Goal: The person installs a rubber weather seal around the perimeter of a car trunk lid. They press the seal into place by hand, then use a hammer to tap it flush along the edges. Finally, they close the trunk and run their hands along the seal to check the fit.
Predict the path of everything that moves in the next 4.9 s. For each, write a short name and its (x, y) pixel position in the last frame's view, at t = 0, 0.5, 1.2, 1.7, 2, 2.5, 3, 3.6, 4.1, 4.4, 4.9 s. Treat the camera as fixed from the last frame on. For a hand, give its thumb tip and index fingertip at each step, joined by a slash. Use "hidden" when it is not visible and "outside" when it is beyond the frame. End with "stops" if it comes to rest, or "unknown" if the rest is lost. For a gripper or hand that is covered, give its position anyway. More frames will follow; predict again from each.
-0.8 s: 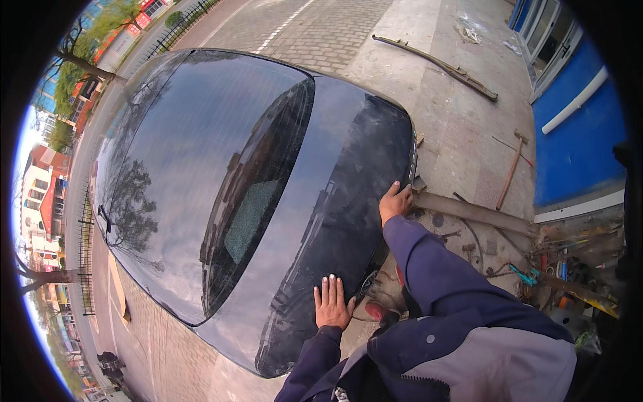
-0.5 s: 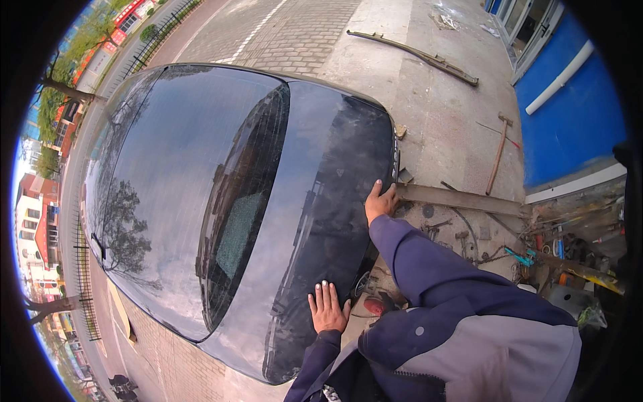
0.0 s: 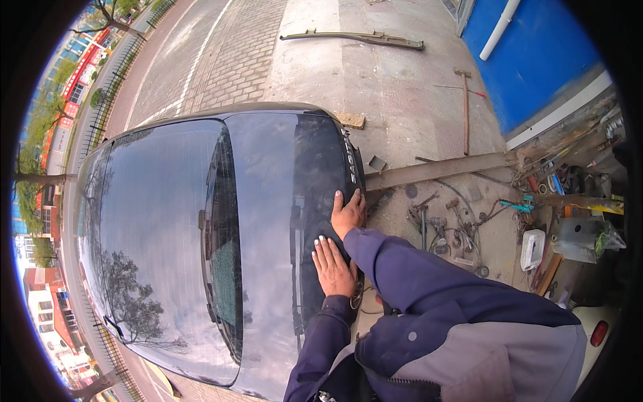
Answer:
dark car trunk lid: (286, 246) (288, 229) (293, 230) (295, 226) (290, 230) (291, 233) (290, 243) (290, 255) (291, 268) (292, 276) (299, 285)
cigarette butt: hidden hidden hidden hidden hidden (387, 192) (368, 189) (345, 187) hidden hidden hidden
left hand: (351, 261)/(327, 242) (347, 255)/(321, 234) (341, 257)/(316, 238) (336, 256)/(314, 234) (338, 255)/(315, 234) (350, 253)/(327, 232) unknown
right hand: (337, 192)/(359, 188) (325, 207)/(351, 194) (520, 199)/(477, 200) (546, 243)/(520, 214) (553, 247)/(525, 224) (417, 178)/(388, 186) (440, 188)/(438, 192) (365, 173)/(349, 182) (447, 306)/(317, 393) (315, 201)/(312, 173) (327, 173)/(333, 154)

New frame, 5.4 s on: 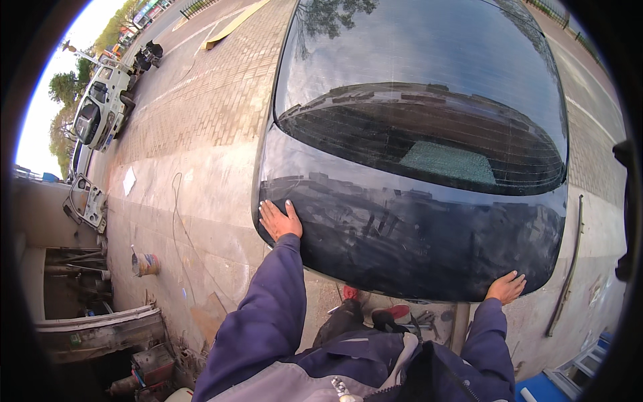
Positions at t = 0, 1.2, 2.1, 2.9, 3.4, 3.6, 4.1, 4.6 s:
dark car trunk lid: (407, 231) (388, 233) (424, 233) (432, 233) (439, 233) (438, 233) (442, 239) (446, 244)
left hand: (288, 201)/(266, 200) (259, 227)/(261, 232) (265, 228)/(268, 244) (271, 232)/(278, 250) (374, 316)/(387, 303) outside outside (380, 348)/(380, 329)
right hand: (515, 271)/(524, 275) (522, 275)/(530, 279) (510, 269)/(520, 274) (507, 264)/(519, 270) (507, 260)/(517, 266) (507, 259)/(517, 264) (508, 258)/(517, 263) (508, 256)/(517, 258)

